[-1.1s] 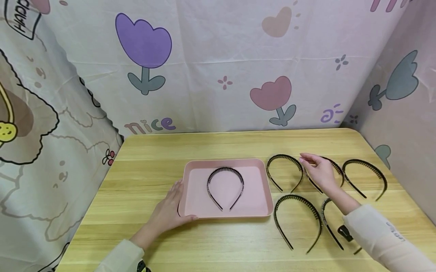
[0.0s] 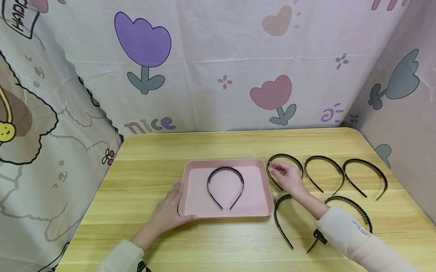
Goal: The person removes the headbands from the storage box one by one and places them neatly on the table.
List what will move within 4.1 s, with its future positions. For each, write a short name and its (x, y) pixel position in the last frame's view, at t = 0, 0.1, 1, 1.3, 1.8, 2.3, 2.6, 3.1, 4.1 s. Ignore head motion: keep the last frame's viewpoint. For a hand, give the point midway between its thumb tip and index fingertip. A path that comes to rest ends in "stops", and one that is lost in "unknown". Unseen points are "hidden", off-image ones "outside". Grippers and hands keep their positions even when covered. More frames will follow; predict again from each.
black toothed headband: (225, 168) (225, 168) (225, 168) (225, 168) (225, 168) (225, 169) (225, 169) (227, 169) (240, 161)
right hand: (267, 167) (264, 168) (243, 173) (239, 175) (236, 176) (234, 178) (235, 179) (237, 177) (253, 169)

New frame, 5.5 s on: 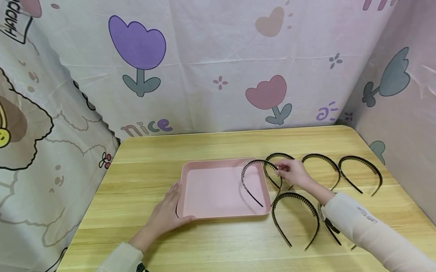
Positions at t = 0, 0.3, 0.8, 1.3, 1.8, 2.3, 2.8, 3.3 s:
black toothed headband: (260, 162) (266, 163) (279, 164) (289, 167) (302, 164) (316, 167) (330, 172) (346, 175)
right hand: (272, 169) (278, 171) (291, 172) (302, 176) (317, 176) (331, 179) (347, 184) (360, 187)

